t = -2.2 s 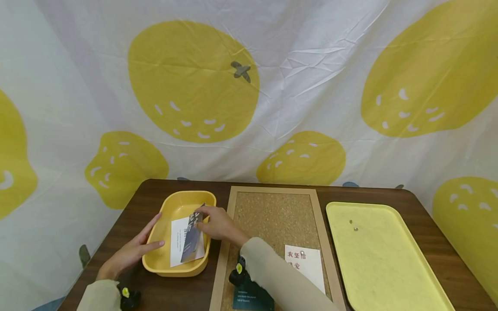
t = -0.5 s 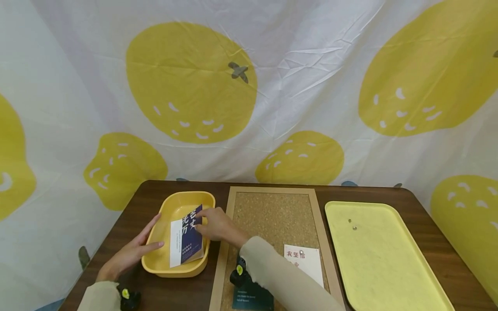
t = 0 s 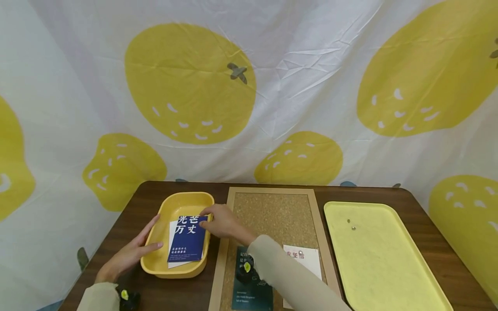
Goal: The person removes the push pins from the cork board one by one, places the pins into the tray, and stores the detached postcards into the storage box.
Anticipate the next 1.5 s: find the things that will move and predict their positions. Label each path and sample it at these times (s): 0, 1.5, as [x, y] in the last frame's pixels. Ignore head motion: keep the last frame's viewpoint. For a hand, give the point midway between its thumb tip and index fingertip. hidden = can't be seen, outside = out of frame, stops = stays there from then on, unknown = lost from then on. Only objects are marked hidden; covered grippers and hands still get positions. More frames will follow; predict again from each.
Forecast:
right hand: [206, 217] [250, 230]

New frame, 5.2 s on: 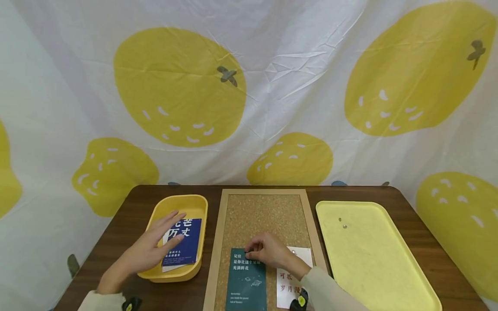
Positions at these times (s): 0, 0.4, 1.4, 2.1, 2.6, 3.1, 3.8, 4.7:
left hand: [192, 221] [213, 231] [244, 273] [251, 285] [255, 291] [254, 296] stops

